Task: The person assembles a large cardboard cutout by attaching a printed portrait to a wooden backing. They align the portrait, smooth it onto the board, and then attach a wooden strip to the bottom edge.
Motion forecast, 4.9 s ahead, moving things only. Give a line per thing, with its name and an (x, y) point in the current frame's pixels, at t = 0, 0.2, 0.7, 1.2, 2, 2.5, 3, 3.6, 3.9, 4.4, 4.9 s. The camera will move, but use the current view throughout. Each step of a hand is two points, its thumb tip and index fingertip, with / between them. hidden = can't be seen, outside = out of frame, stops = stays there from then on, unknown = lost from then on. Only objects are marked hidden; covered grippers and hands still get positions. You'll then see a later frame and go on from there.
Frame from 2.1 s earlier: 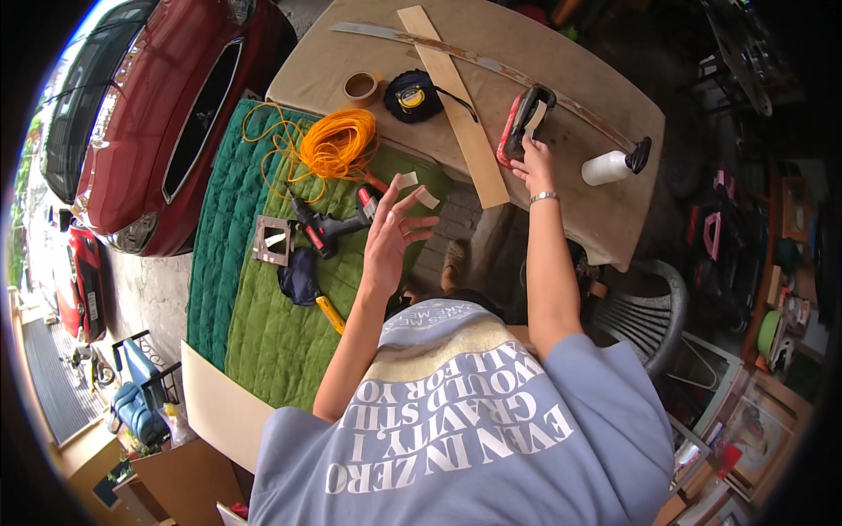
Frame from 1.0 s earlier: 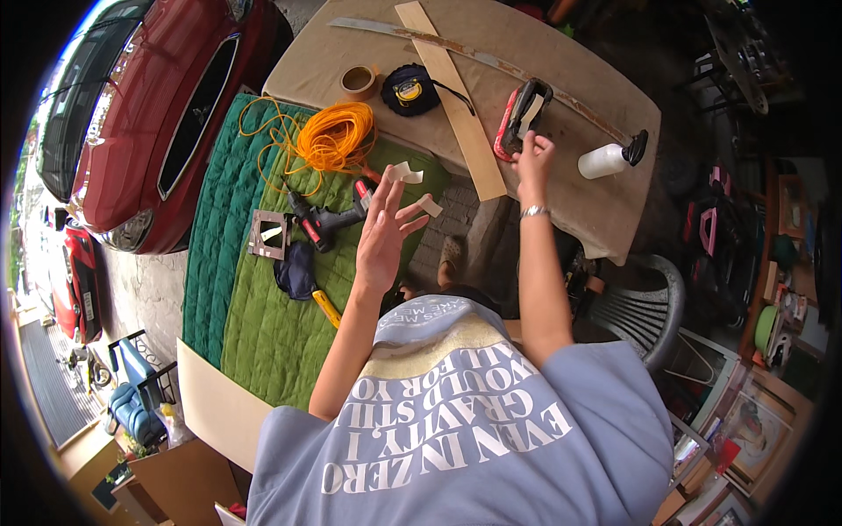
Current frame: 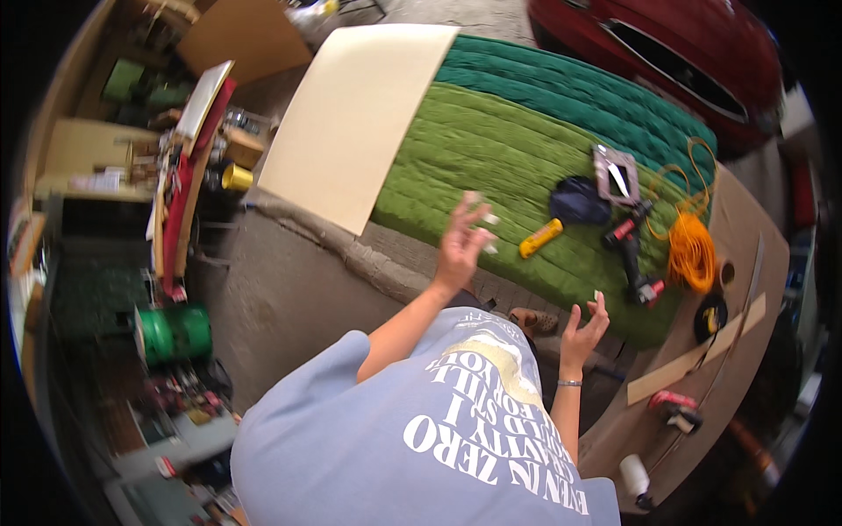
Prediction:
small piece of masking tape: (599, 296) (474, 221) (326, 203) (310, 185) (310, 215) (305, 209) (306, 206) (306, 206) (309, 207) hidden hidden
small piece of masking tape: (489, 247) hidden hidden hidden hidden hidden hidden hidden hidden (284, 168) (280, 177)
small piece of masking tape: (491, 218) (335, 224) hidden hidden hidden hidden hidden hidden hidden hidden (277, 161)
small piece of masking tape: (474, 201) hidden hidden hidden hidden hidden hidden hidden hidden (277, 166) (273, 158)
left hand: (483, 232)/(471, 193) (345, 232)/(319, 219) (285, 235)/(268, 206) (299, 211)/(303, 187) (294, 202)/(302, 193) (290, 199)/(300, 191) (290, 197)/(300, 187) (308, 200)/(320, 176) unknown
right hand: (576, 307)/(601, 292) (472, 241)/(475, 217) (332, 208)/(321, 200) (317, 184)/(313, 180) (294, 233)/(305, 212) (297, 228)/(301, 206) (302, 225)/(302, 204) (304, 230)/(303, 205) (303, 228)/(306, 208) (273, 194)/(281, 190) (277, 179)/(283, 174)

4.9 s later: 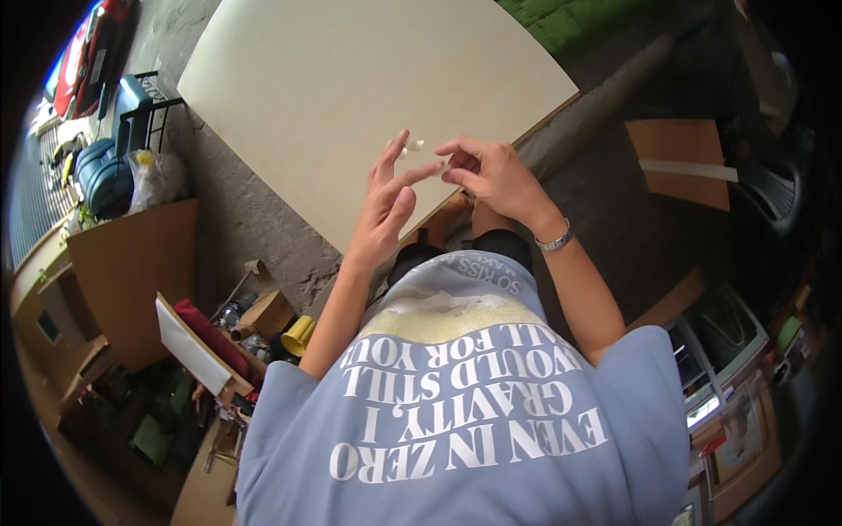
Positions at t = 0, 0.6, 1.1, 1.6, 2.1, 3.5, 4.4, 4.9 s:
large cream board: (362, 85) (362, 85) (362, 85) (362, 85) (362, 85) (389, 119) (368, 82) (368, 82)
small piece of masking tape: (443, 167) (480, 204) (472, 185) (467, 185) (470, 185) (471, 191) (471, 191) (461, 190)
small piece of masking tape: (417, 145) (429, 147) (435, 149) (439, 149) (443, 151) hidden hidden (439, 144)
small piece of masking tape: (404, 154) (411, 151) (415, 149) (419, 149) (422, 150) hidden hidden hidden
left hand: (414, 191)/(440, 172) (429, 174)/(437, 138) (447, 204)/(456, 175) (446, 203)/(456, 176) (448, 202)/(457, 176) (383, 264)/(342, 260) (377, 251)/(344, 247) (449, 197)/(460, 170)
right hand: (446, 173)/(439, 159) (481, 204)/(481, 204) (477, 186)/(473, 188) (474, 183)/(470, 186) (467, 182)/(472, 188) (571, 104)/(571, 79) (565, 140)/(580, 131) (469, 186)/(466, 186)

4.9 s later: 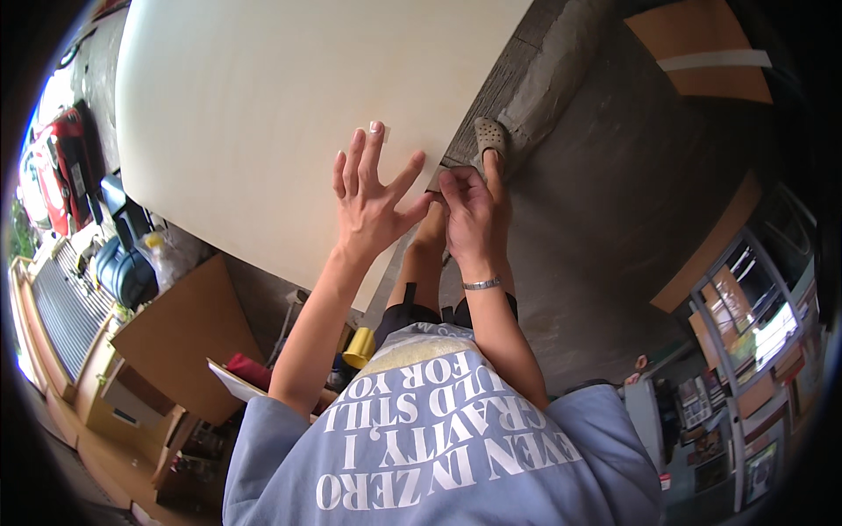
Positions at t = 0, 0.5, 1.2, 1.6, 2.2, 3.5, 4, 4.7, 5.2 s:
large cream board: (289, 105) (289, 105) (289, 105) (289, 105) (209, 121) (86, 185) (162, 81) (314, 77) (317, 89)
left hand: (425, 194)/(422, 156) (419, 190)/(418, 158) (415, 179)/(425, 154) (429, 172)/(436, 147) (391, 306)/(417, 317) (128, 379)/(131, 372) unknown
right hand: (446, 172)/(444, 172) (425, 167)/(413, 147) (453, 172)/(436, 176) (464, 206)/(455, 214) outside unknown

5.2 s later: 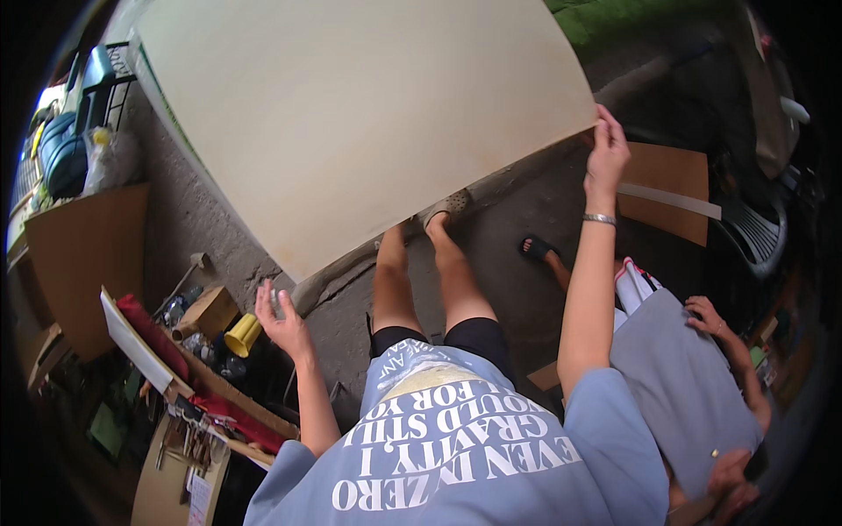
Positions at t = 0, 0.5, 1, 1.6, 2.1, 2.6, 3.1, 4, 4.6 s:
large cream board: (355, 92) (333, 116) stops
small piece of masking tape: hidden (404, 252) (452, 253) (426, 209) (427, 207) (426, 202) (426, 203) hidden hidden
small piece of masking tape: hidden (406, 290) hidden hidden hidden hidden hidden hidden (383, 238)
left hand: (281, 291)/(270, 281) (339, 278)/(368, 224) (389, 236)/(406, 191) (377, 234)/(405, 205) (381, 230)/(415, 209) (393, 218)/(417, 200) (427, 189)/(454, 166) (427, 172)/(452, 162) (346, 215)/(380, 179)
right hand: (603, 122)/(603, 109) (417, 248)/(411, 234) (468, 253)/(466, 246) (452, 236)/(428, 214) (446, 235)/(429, 210) (450, 228)/(428, 206) (450, 231)/(427, 206) (387, 245)/(403, 223) (384, 243)/(392, 225)

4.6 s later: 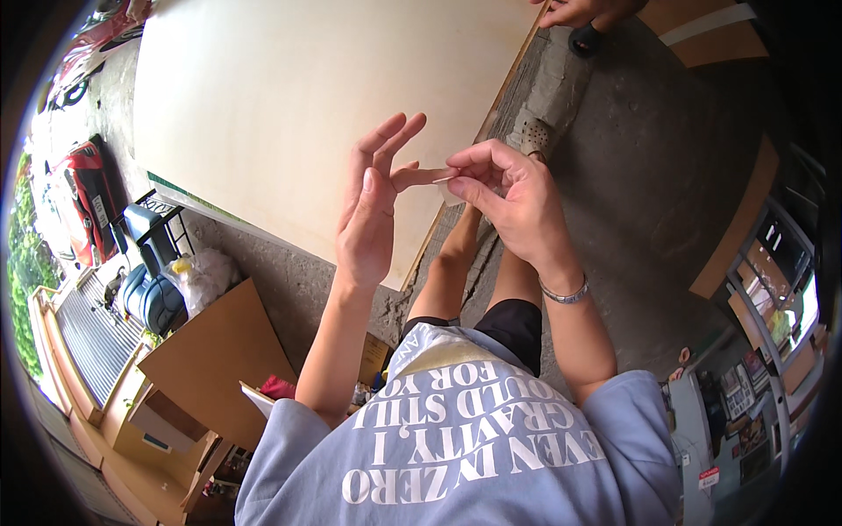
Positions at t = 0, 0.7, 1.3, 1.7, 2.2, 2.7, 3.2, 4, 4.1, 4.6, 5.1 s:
small piece of masking tape: (445, 178) (493, 135) (487, 138) (483, 139) hidden hidden hidden hidden hidden hidden hidden
left hand: (371, 166)/(399, 116) (474, 168)/(473, 112) (468, 164)/(476, 115) (468, 163)/(475, 114) (466, 165)/(472, 114) (417, 106)/(399, 52) (463, 172)/(464, 133) (465, 174)/(465, 139) (464, 174)/(465, 138) (462, 169)/(466, 133) (461, 167)/(465, 134)
right hand: (453, 186)/(452, 162) (504, 126)/(501, 126) (500, 122)/(498, 127) (494, 124)/(491, 128) (483, 125)/(480, 123) (491, 123)/(486, 129) (498, 127)/(489, 123) outside outside outside (520, 123)/(494, 123)

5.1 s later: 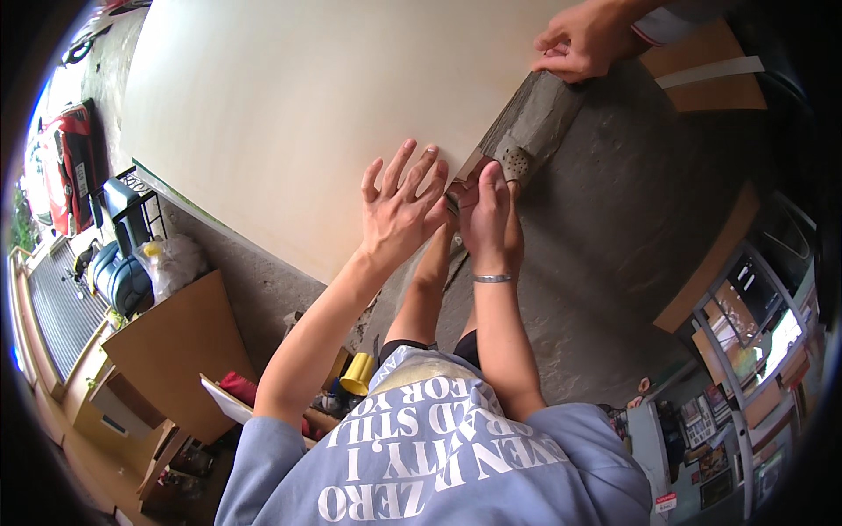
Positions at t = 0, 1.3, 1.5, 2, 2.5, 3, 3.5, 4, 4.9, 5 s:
left hand: (435, 198)/(444, 167) (455, 199)/(455, 162) (467, 234)/(458, 189) (370, 370)/(386, 364) (477, 347)/(490, 340) (299, 409)/(300, 402) (248, 402)/(249, 405) (249, 393)/(252, 398) stops
right hand: (500, 161)/(475, 158) (482, 144)/(468, 160) (515, 163)/(497, 189) (570, 126)/(570, 124) (456, 189)/(462, 186) (240, 339)/(244, 334) (226, 390)/(228, 393) (242, 392)/(248, 395) (229, 392)/(232, 395) (224, 392)/(227, 396)

